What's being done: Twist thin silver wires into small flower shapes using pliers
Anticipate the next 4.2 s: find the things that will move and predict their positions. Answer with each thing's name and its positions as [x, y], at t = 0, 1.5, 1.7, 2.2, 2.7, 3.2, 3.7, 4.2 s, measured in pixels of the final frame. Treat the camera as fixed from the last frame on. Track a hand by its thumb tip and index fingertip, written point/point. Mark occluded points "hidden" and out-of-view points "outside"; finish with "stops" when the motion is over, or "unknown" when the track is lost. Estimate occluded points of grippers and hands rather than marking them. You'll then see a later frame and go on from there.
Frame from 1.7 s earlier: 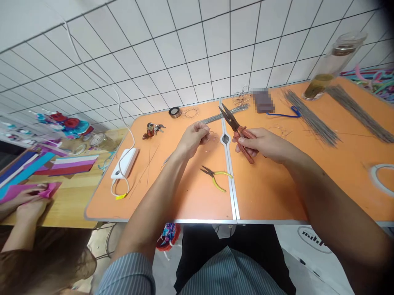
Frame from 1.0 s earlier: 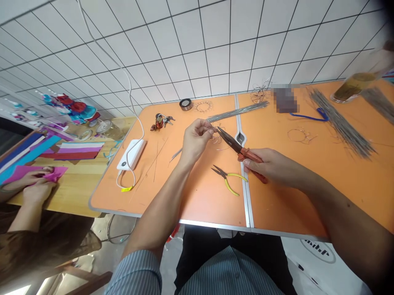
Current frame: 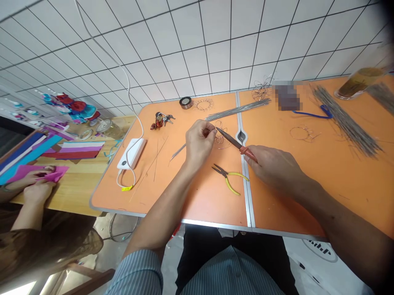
right hand: [247, 155]/[248, 162] [236, 156]/[241, 163] [234, 156]/[238, 164] [235, 156]/[239, 164] [240, 153]/[243, 160] [243, 151]/[244, 157] [237, 155]/[238, 163] [233, 157]/[235, 167]

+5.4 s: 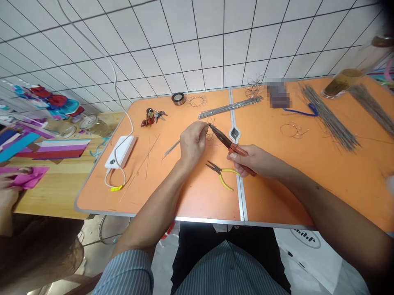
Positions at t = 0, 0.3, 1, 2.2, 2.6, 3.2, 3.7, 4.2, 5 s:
right hand: [226, 157]/[236, 161] [228, 154]/[237, 160] [227, 151]/[234, 159] [234, 150]/[235, 156] [238, 152]/[236, 157] [239, 148]/[240, 154] [227, 153]/[233, 161] [229, 151]/[235, 158] [238, 154]/[235, 155]

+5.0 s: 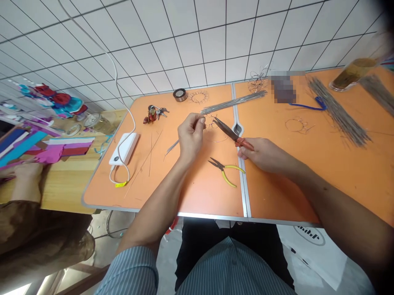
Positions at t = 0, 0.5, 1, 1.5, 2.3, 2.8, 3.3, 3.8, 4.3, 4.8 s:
red-handled long-nose pliers: [236, 139] [267, 128] stops
small silver wire flower: [209, 124] [219, 125] [243, 134] [265, 139] [258, 140] [257, 136] [259, 138] stops
left hand: [206, 117]/[205, 125] [216, 118]/[212, 125] [247, 130]/[240, 136] [261, 135]/[257, 139] [256, 133]/[257, 137] [260, 128]/[258, 134] [258, 134]/[259, 138] [258, 132]/[257, 136] [258, 134]/[259, 137] [254, 131]/[254, 134]
right hand: [241, 150]/[238, 151] [264, 131]/[271, 132] [240, 128]/[245, 136] [267, 130]/[267, 136] [257, 132]/[263, 140] [257, 136]/[260, 134] [259, 137]/[263, 138] [261, 136]/[263, 137] [261, 137]/[265, 137] [262, 133]/[269, 134]

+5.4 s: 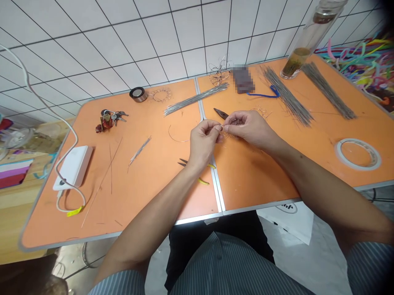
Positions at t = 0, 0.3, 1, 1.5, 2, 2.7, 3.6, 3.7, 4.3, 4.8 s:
left hand: [221, 126]/[221, 129] [221, 127]/[221, 131] [223, 133]/[221, 136] [217, 129]/[217, 133] [220, 133]/[218, 130] [215, 131]/[217, 139] [215, 136]/[214, 130] [217, 136]/[216, 130] [216, 133]/[220, 138] [217, 134]/[215, 139]
right hand: [224, 130]/[226, 129] [227, 130]/[226, 129] [230, 136]/[228, 136] [225, 132]/[224, 133] [226, 132]/[225, 132] [223, 133]/[225, 134] [222, 130]/[223, 130] [222, 131]/[223, 131] [218, 136]/[223, 136] [221, 136]/[222, 137]

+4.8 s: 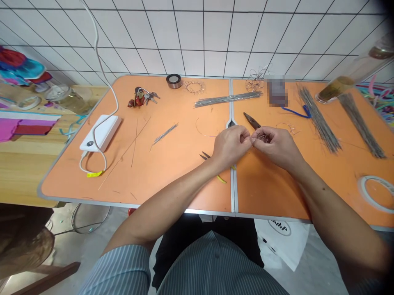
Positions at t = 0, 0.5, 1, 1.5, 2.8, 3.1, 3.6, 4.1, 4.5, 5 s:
left hand: [247, 139]/[245, 143] [251, 138]/[251, 141] [250, 138]/[248, 141] [250, 137]/[248, 139] [254, 133]/[248, 135] [260, 135]/[251, 135] [260, 137]/[250, 137] [254, 136]/[250, 137] [251, 141]/[248, 139] [263, 140]/[250, 139]
right hand: [252, 141]/[252, 142] [254, 141]/[254, 142] [255, 142]/[254, 143] [255, 140]/[252, 142] [253, 138]/[254, 135] [255, 137]/[255, 137] [252, 138]/[252, 136] [253, 138]/[252, 138] stops

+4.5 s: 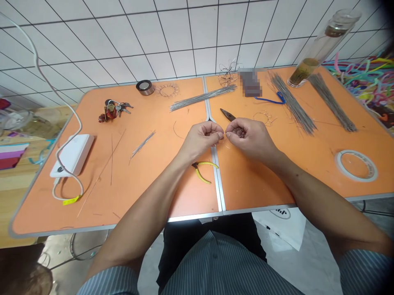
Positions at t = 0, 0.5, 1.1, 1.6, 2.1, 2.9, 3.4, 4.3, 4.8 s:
left hand: [225, 137]/[222, 135] [234, 135]/[224, 135] [222, 136]/[220, 138] [221, 136]/[221, 139] [220, 138]/[220, 142] [222, 138]/[220, 141] [225, 137]/[222, 139] [230, 127]/[222, 132] [226, 127]/[221, 129]
right hand: [229, 135]/[228, 136] [226, 135]/[226, 135] [231, 137]/[228, 138] [230, 138]/[228, 140] [229, 137]/[228, 140] [228, 137]/[228, 141] [231, 134]/[229, 139] [223, 132]/[228, 127] [219, 131]/[228, 129]

